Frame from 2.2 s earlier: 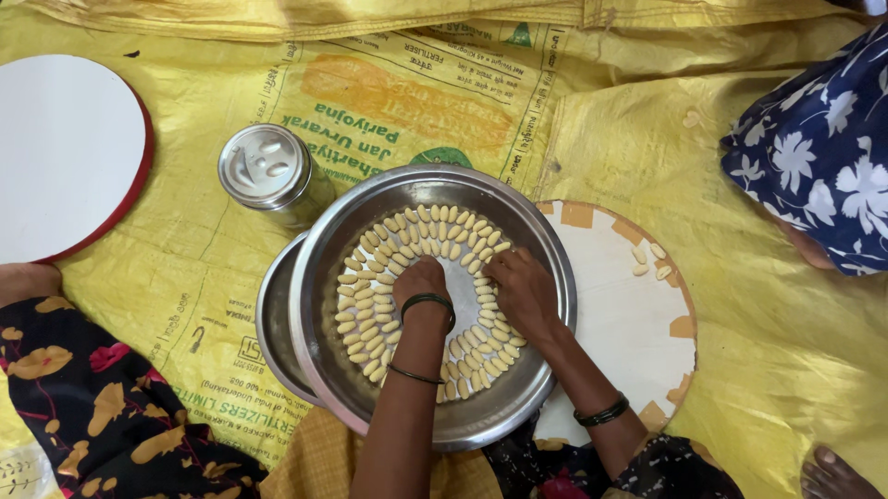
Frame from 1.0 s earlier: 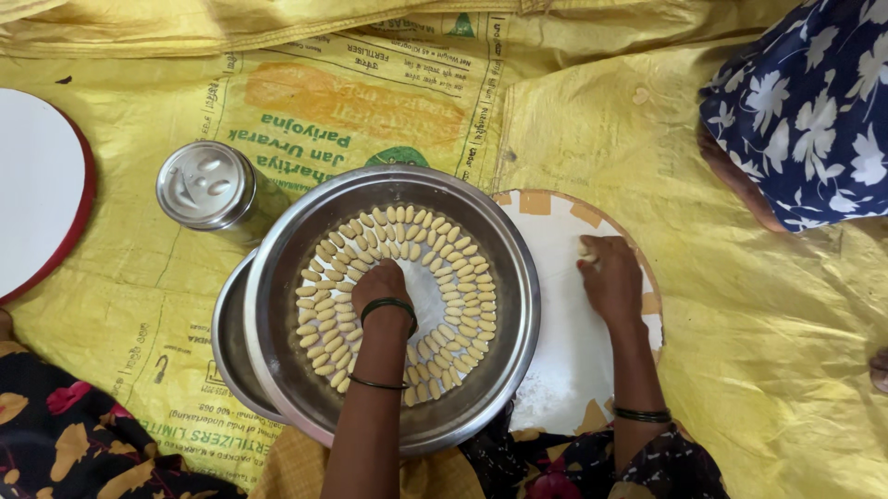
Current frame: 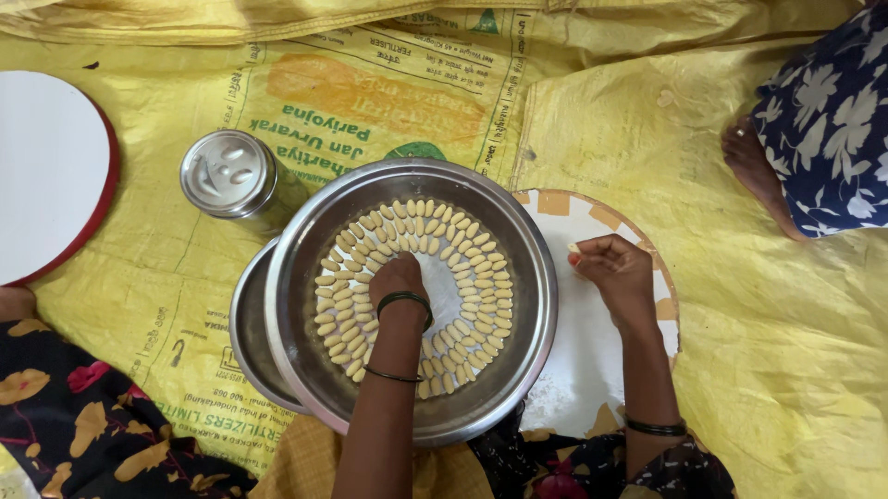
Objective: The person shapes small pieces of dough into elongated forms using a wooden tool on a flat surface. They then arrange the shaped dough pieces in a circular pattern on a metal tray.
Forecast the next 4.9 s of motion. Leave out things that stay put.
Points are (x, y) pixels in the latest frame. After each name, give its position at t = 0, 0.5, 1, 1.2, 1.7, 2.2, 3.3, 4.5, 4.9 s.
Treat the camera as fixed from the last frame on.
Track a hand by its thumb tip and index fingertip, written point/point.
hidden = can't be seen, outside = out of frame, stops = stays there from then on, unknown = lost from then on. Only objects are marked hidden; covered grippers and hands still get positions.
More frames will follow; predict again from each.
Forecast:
round steel tray with shaped dough: (412, 299) (412, 299) (412, 299) (412, 299) (412, 299) (412, 299) (485, 276) (497, 272) (497, 272)
small elongated dough piece: (573, 248) hidden hidden hidden (452, 308) (452, 308) (452, 308) hidden hidden
handful of elongated dough pieces: (587, 263) (587, 263) (587, 263) (587, 263) (587, 263) (616, 271) (820, 243) (744, 234) (748, 228)
left hand: (412, 287)/(404, 273) (413, 298)/(402, 274) (416, 305)/(403, 273) (417, 305)/(402, 272) (427, 315)/(399, 271) (435, 314)/(412, 278) (376, 292)/(356, 287) (572, 267)/(572, 248) (546, 253)/(528, 257)
right hand: (574, 260)/(575, 248) (452, 313)/(444, 307) (454, 317)/(440, 308) (457, 313)/(442, 306) (599, 260)/(593, 244) (594, 270)/(589, 253) (721, 238)/(714, 229) (589, 261)/(585, 252) (601, 249)/(592, 245)

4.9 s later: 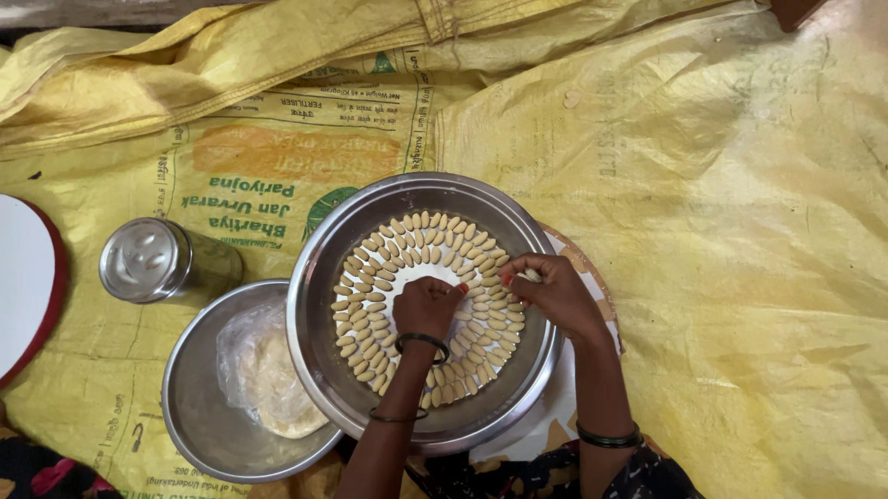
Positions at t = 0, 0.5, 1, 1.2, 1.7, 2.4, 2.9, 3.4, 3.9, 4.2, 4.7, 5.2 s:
handful of elongated dough pieces: (529, 276) (532, 273) (529, 273) (528, 273) (527, 273) (527, 273) (513, 270) (498, 280) (512, 265) (509, 264) (506, 265) (486, 275)
left hand: (465, 290)/(451, 296) (448, 310)/(459, 296) (444, 309)/(457, 298) (449, 310)/(458, 298) (454, 302)/(458, 297) (444, 315)/(462, 300) (459, 307)/(462, 289) (478, 288)/(490, 267) (450, 297)/(448, 292) (447, 303)/(450, 292) (455, 301)/(452, 300) (483, 286)/(476, 265)
right hand: (508, 281)/(501, 278) (511, 280)/(503, 277) (505, 278)/(500, 278) (505, 278)/(499, 278) (501, 275)/(497, 276) (502, 275)/(497, 275) (510, 280)/(497, 257) (504, 282)/(490, 251) (514, 268)/(501, 248) (511, 274)/(500, 249) (511, 275)/(499, 252) (498, 275)/(491, 271)

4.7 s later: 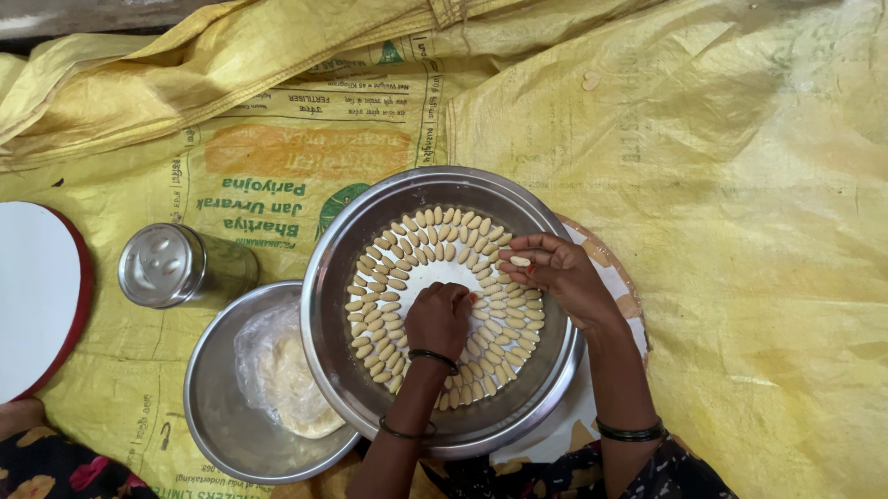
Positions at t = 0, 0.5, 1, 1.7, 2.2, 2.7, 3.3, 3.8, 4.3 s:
round steel tray with shaped dough: (443, 310) (443, 310) (443, 310) (443, 310) (443, 310) (451, 304) (466, 294) (388, 177) (361, 160)
handful of elongated dough pieces: (519, 261) (498, 272) (463, 282) (468, 284) (469, 283) hidden hidden hidden hidden
left hand: (468, 298)/(465, 297) (495, 284)/(487, 262) (460, 284)/(457, 276) (457, 291)/(462, 277) (445, 288)/(449, 278) (355, 317)/(293, 289) (369, 342)/(373, 346) (371, 254)/(368, 264) (383, 245)/(377, 242)
right hand: (525, 270)/(512, 246) (511, 271)/(504, 267) (511, 270)/(504, 267) (513, 269)/(507, 265) (548, 247)/(541, 237) (552, 258)/(555, 257) (579, 232)/(573, 233) (588, 223)/(576, 219) (552, 239)/(544, 231)

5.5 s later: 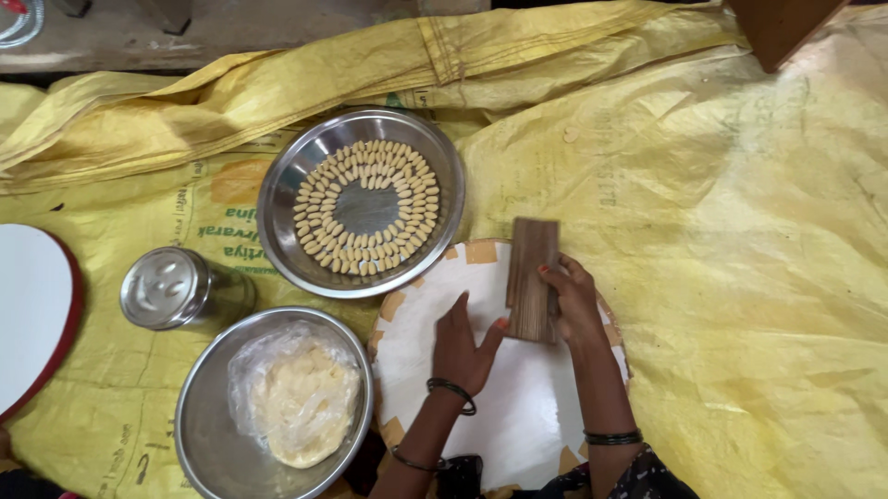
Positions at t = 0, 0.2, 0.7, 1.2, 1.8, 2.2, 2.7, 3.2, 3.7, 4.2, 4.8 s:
steel bowl with plastic-wrapped dough: (275, 405) (275, 405) (275, 405) (275, 405) (314, 371) (446, 354) (479, 354) stops
flat wooden shaping tool: (533, 279) (560, 256) (576, 230) stops
left hand: (509, 328)/(459, 292) (497, 373)/(449, 306) (496, 392)/(452, 307) (263, 358)/(220, 347) (245, 365)/(220, 372) (368, 352)/(350, 348) (501, 360)/(486, 310) (506, 369)/(491, 311) (501, 358)/(499, 315) (513, 358)/(498, 316) (524, 358)/(507, 310)
right hand: (542, 271)/(552, 252) (570, 264)/(583, 249) (554, 268)/(570, 250) (389, 383)/(382, 356) (403, 351)/(406, 345) (532, 328)/(544, 332) (520, 327)/(502, 316) (514, 345)/(506, 324) (517, 329)/(508, 322) (525, 342)/(510, 327) (528, 341)/(517, 333)

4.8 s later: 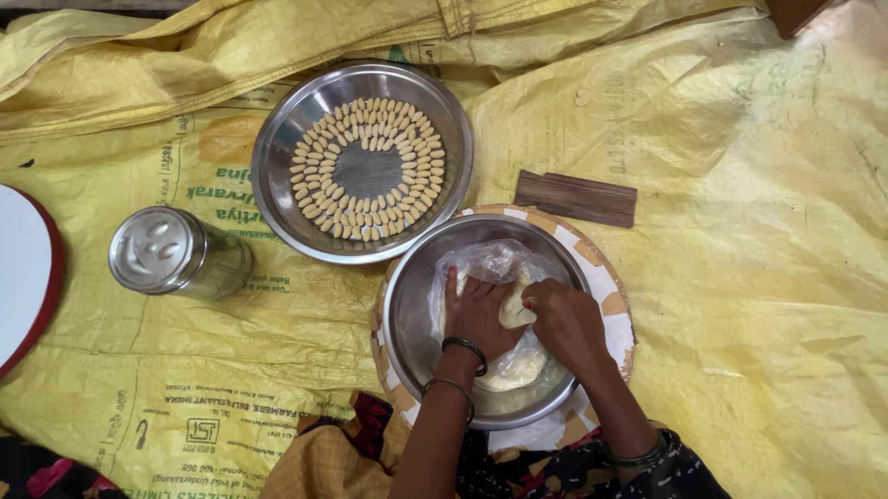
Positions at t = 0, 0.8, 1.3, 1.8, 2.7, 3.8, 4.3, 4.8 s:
small pinch of dough: hidden (555, 292) (559, 289) (542, 295) stops
left hand: (531, 323)/(513, 275) (532, 320)/(516, 267) (529, 320)/(515, 264) (528, 317)/(514, 260) (527, 290)/(522, 288) (537, 297)/(529, 295) (520, 299)/(524, 306) (497, 298)/(499, 308)
right hand: (537, 306)/(527, 298) (551, 292)/(542, 286) (547, 288)/(538, 283) (542, 296)/(533, 283) stops

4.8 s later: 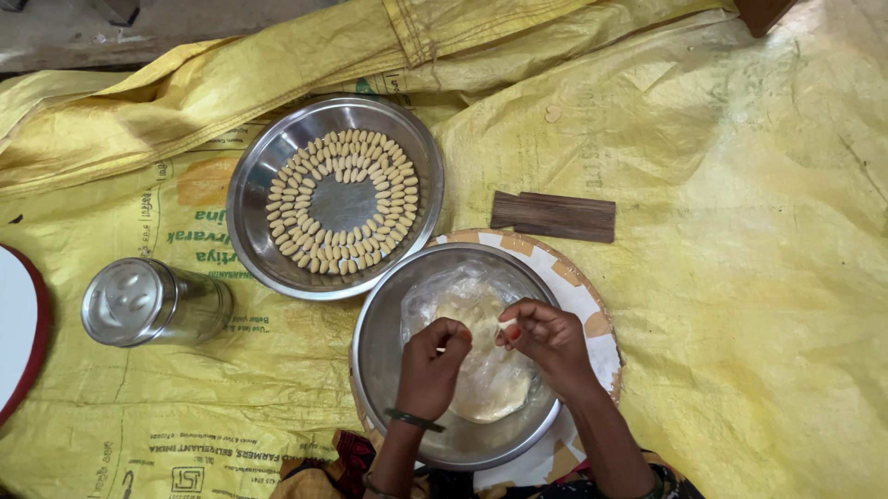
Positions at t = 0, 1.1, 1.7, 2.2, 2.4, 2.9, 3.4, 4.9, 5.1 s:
left hand: (465, 334)/(469, 343) (406, 336)/(403, 314) (492, 360)/(460, 296) (490, 359)/(461, 298) (488, 358)/(461, 297) (488, 357)/(459, 297) (488, 357)/(461, 297) (497, 323)/(500, 328) (500, 322)/(501, 332)

